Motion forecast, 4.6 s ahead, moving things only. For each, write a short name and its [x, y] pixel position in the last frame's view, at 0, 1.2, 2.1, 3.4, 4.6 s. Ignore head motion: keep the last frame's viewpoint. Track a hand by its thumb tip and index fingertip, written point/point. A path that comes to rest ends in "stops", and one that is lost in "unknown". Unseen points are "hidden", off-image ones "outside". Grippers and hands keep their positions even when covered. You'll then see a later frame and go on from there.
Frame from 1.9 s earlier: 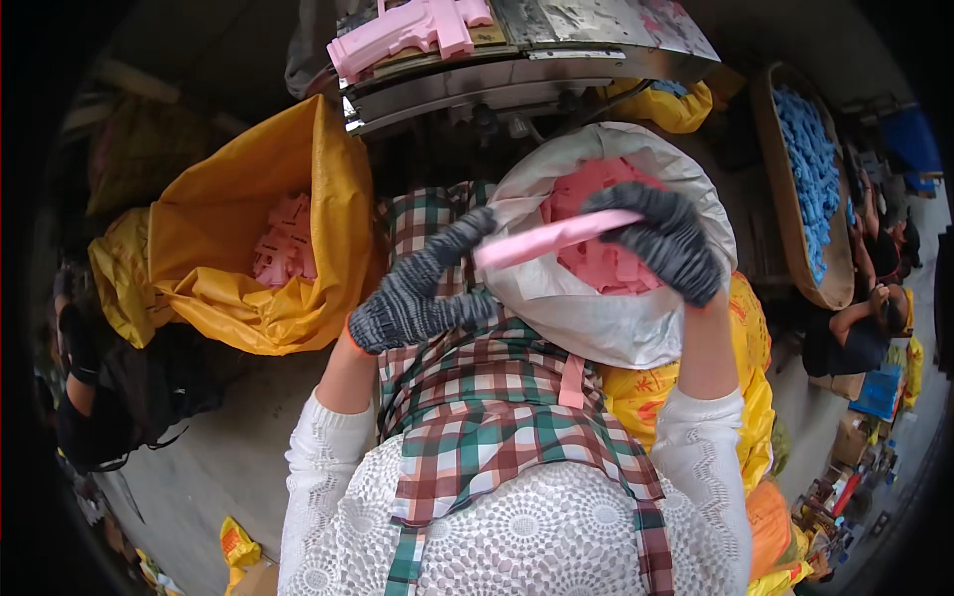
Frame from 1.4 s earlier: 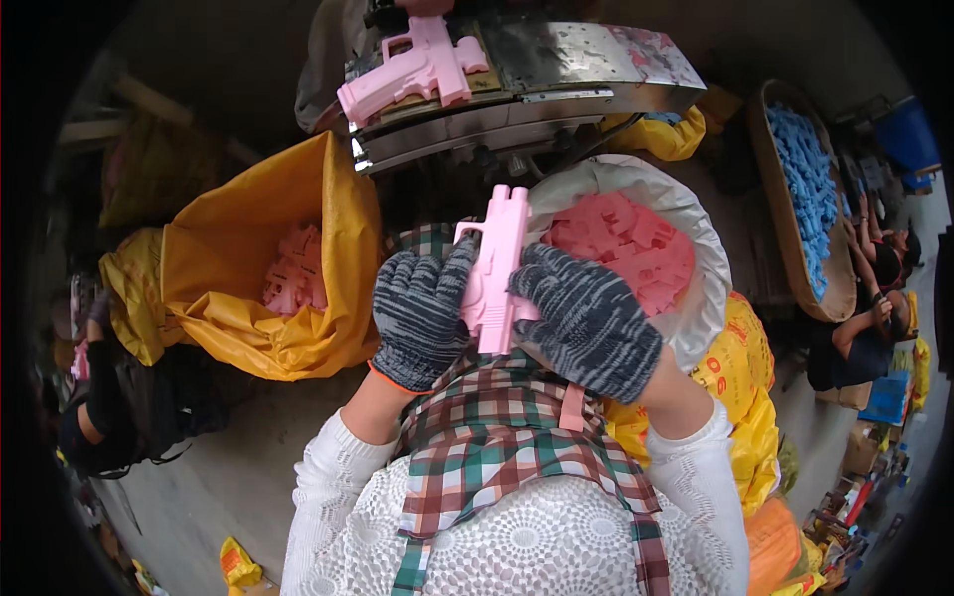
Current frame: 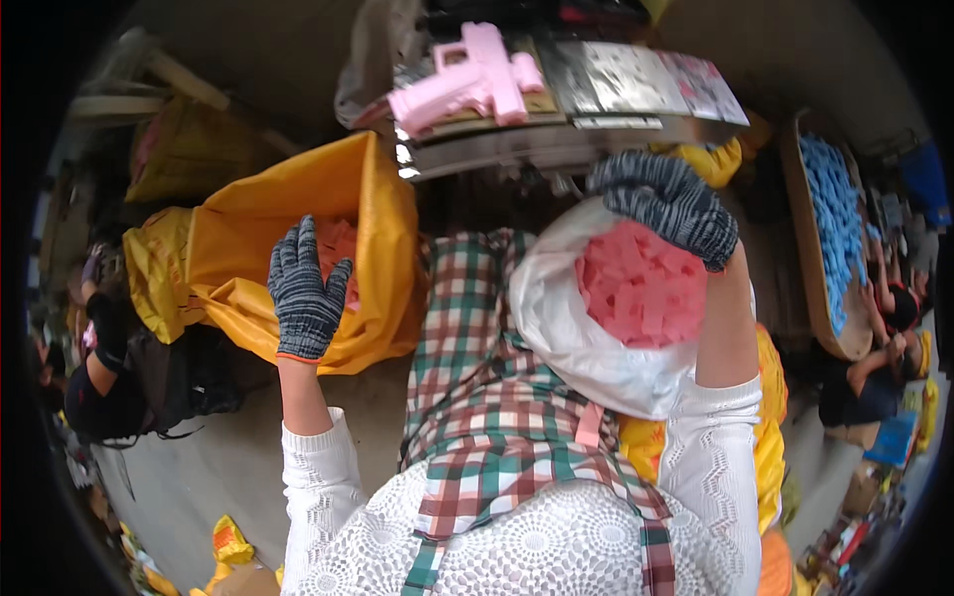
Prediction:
pink toy gun: hidden [554, 255] [597, 168] [474, 79] [497, 86]
pink toy gun: hidden hidden hidden [628, 296] [531, 296]
left hand: [337, 265]/[305, 220] [481, 262]/[517, 253] [461, 149]/[449, 85] [502, 302]/[499, 249] [470, 119]/[439, 61]
right hand: [611, 202]/[597, 183] [599, 305]/[602, 284] [646, 228]/[664, 149] [647, 278]/[645, 271] [580, 345]/[587, 286]

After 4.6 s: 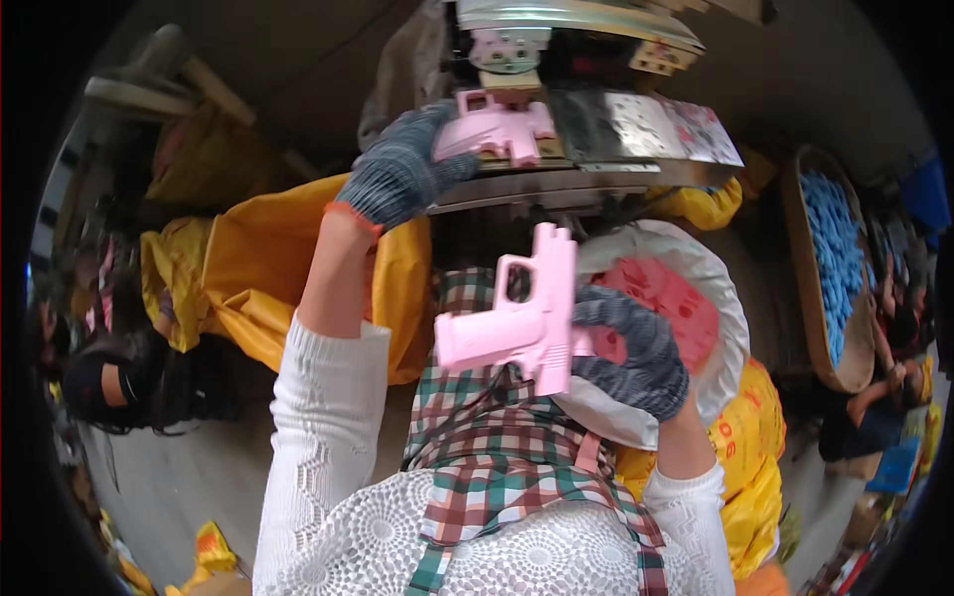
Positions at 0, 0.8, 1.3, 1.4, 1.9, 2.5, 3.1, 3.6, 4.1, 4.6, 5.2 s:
pink toy gun: [526, 319] [495, 128] [495, 132] [495, 132] [495, 132] [495, 132] [498, 119] [315, 257] hidden hidden hidden
pink toy gun: hidden hidden hidden hidden [516, 337] [524, 325] [586, 200] [489, 126] stops
pink toy gun: hidden hidden hidden hidden hidden hidden hidden hidden hidden [651, 313] [493, 372]
left hand: [475, 162]/[448, 107] [318, 314]/[278, 282] [427, 340]/[428, 301] [441, 347]/[444, 308] [503, 366]/[503, 311] [428, 206]/[385, 153] [471, 159]/[450, 108] [315, 307]/[269, 277] [382, 307]/[369, 277] [489, 364]/[496, 331] [481, 360]/[493, 342]
right hand: [572, 366]/[577, 312] [566, 145]/[555, 112] [654, 339]/[663, 307] [658, 339]/[662, 316] [544, 362]/[533, 330] [566, 365]/[562, 317] [616, 266]/[644, 201] [549, 139]/[533, 103] [672, 280]/[679, 264] [662, 345]/[663, 319] [541, 398]/[523, 367]

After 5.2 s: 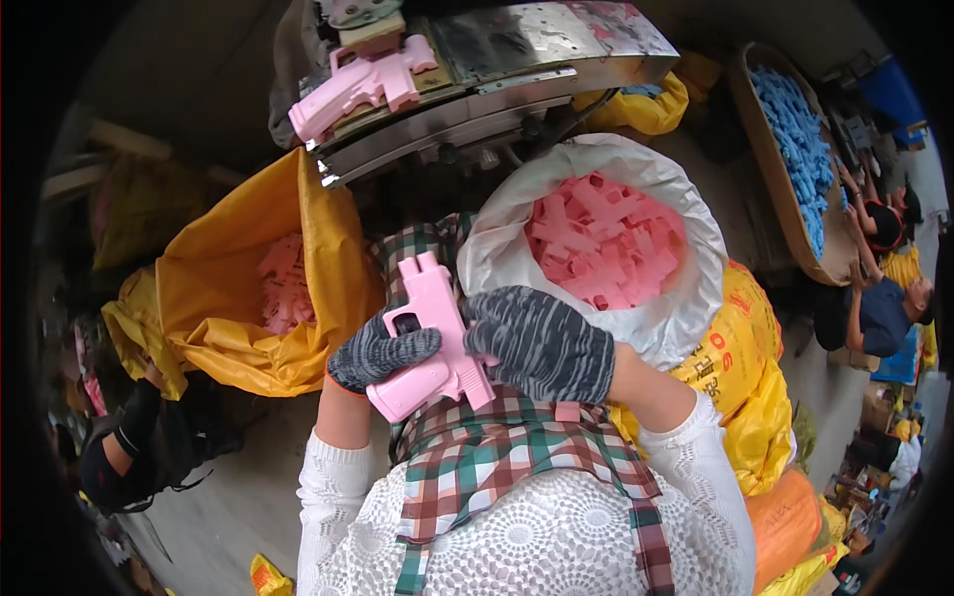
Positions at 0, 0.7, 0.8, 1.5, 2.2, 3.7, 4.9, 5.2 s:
pink toy gun: [367, 85] [365, 88] [348, 100] hidden hidden hidden hidden hidden
pink toy gun: [437, 343] [459, 133] [435, 122] [364, 75] [364, 75] [243, 273] hidden hidden
pink toy gun: hidden hidden hidden hidden [500, 303] [359, 81] stops
pink toy gun: hidden hidden hidden hidden hidden hidden [472, 281] [475, 254]
left hand: [420, 333]/[433, 308] [350, 162]/[325, 99] [333, 182]/[301, 128] [306, 292]/[284, 260] [466, 330]/[460, 261] [244, 314]/[193, 283] [461, 324]/[452, 278] [430, 285]/[418, 228]
right hand: [495, 359]/[465, 331] [527, 191]/[529, 115] [513, 177]/[508, 103] [602, 246]/[601, 223] [539, 307]/[533, 281] [431, 76]/[409, 43] [539, 269]/[533, 192] [530, 297]/[519, 245]

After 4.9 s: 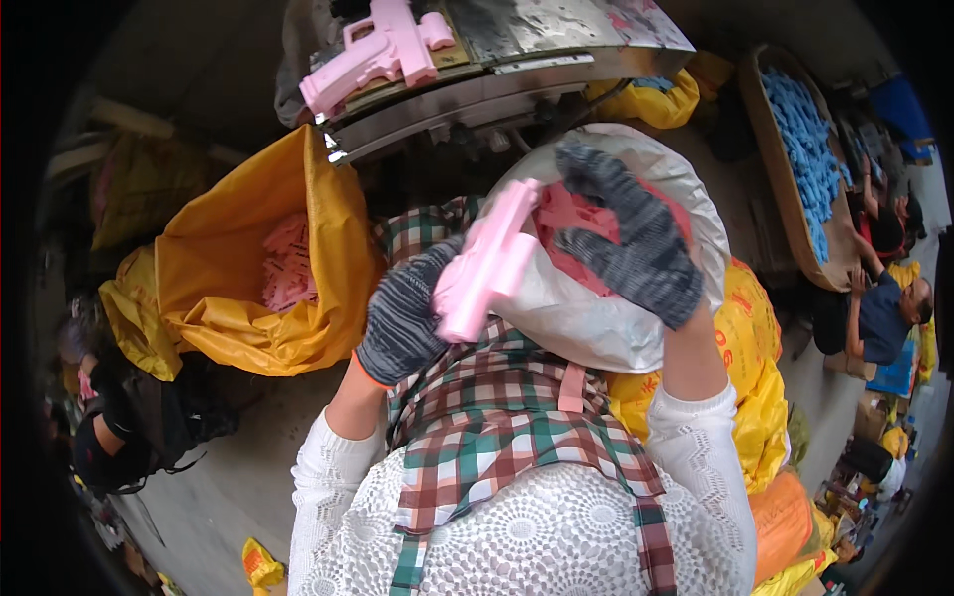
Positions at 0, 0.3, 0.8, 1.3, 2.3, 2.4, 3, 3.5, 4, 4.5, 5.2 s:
pink toy gun: [382, 51] [382, 51] [396, 52] [248, 193] hidden hidden hidden hidden hidden hidden hidden
pink toy gun: [486, 262] [495, 233] [519, 174] [409, 59] [390, 47] [390, 47] [390, 47] [390, 47] [323, 140] hidden hidden
pink toy gun: hidden hidden hidden hidden [649, 235] [649, 235] [468, 256] [514, 246] [438, 74] [378, 52] [378, 52]
left hand: [471, 306]/[466, 259] [442, 264]/[435, 204] [379, 76]/[320, 29] [266, 241]/[213, 216] [368, 267]/[363, 244] [372, 269]/[368, 246] [413, 280]/[416, 258] [340, 91]/[292, 48] [318, 210]/[281, 162] [278, 283]/[244, 244] [453, 297]/[445, 233]
right hand: [559, 254]/[558, 175] [549, 282]/[543, 227] [585, 237]/[595, 150] [481, 85]/[456, 35] [647, 258]/[651, 233] [650, 251]/[655, 224] [523, 287]/[508, 254] [577, 290]/[580, 239] [526, 129]/[516, 65] [560, 140]/[539, 125] [616, 253]/[598, 228]

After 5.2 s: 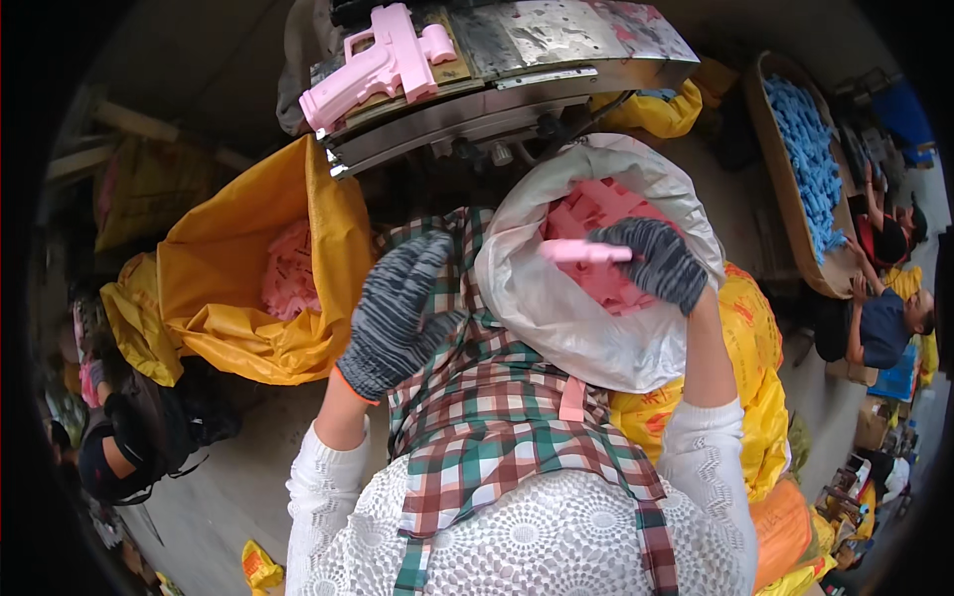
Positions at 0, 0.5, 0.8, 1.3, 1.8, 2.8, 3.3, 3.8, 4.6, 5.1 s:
pink toy gun: [383, 63] [383, 63] [383, 63] [391, 57] [245, 273] hidden hidden hidden hidden hidden
pink toy gun: [587, 252] [465, 271] [549, 205] [503, 148] [388, 65] [389, 68] [389, 68] [389, 68] [261, 270] hidden
pink toy gun: hidden hidden hidden hidden hidden hidden [515, 320] [565, 170] [381, 63] [375, 69]
left hand: [453, 309]/[444, 246] [433, 298]/[417, 247] [374, 174]/[312, 121] [379, 102]/[346, 47] [292, 305]/[245, 273] [264, 328]/[245, 300] [503, 357]/[509, 271] [400, 146]/[357, 86] [254, 286]/[205, 255] [345, 285]/[334, 245]
right hand: [616, 263]/[598, 239] [506, 322]/[499, 277] [597, 268]/[624, 188] [572, 209]/[584, 129] [473, 73]/[437, 34] [617, 254]/[613, 247] [575, 281]/[566, 227] [617, 237]/[635, 174] [473, 67]/[444, 32] [556, 269]/[558, 251]

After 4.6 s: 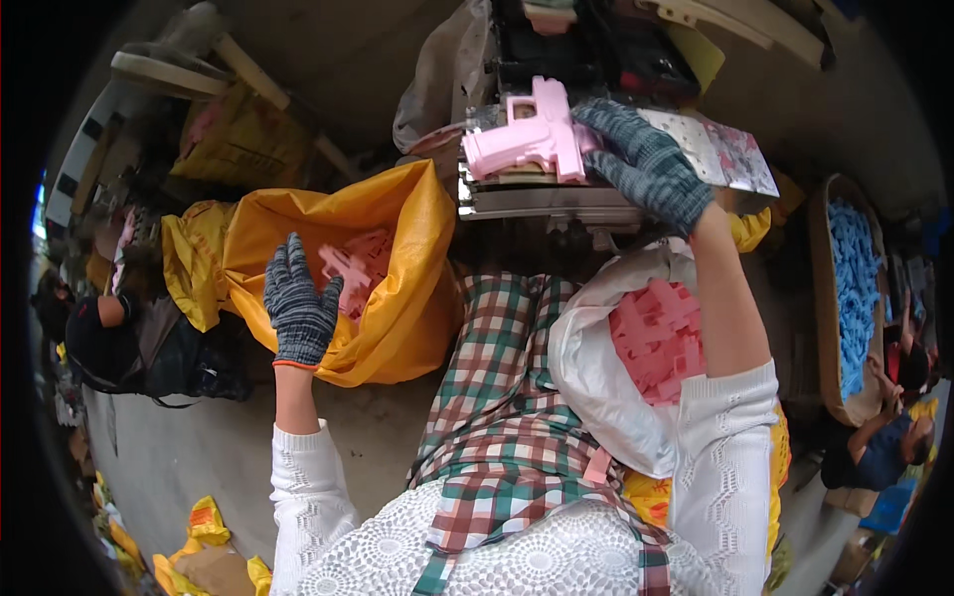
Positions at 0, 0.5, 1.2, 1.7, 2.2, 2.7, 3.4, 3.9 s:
pink toy gun: [534, 136] [528, 139] [528, 139] [528, 139] [535, 123] [339, 268] hidden hidden
pink toy gun: hidden hidden [588, 366] [597, 311] [639, 238] [536, 136] [527, 132] [527, 132]
left hand: [331, 281]/[295, 235] [427, 311]/[429, 272] [563, 372]/[573, 332] [542, 324]/[562, 264] [501, 162]/[505, 102] [329, 282]/[297, 235] [464, 349]/[475, 312] [549, 364]/[552, 320]
right hand: [594, 157]/[578, 118] [602, 346]/[607, 330] [631, 335]/[628, 300] [611, 366]/[623, 320] [664, 300]/[695, 235] [595, 152]/[580, 114] [657, 362]/[673, 342] [610, 369]/[634, 307]

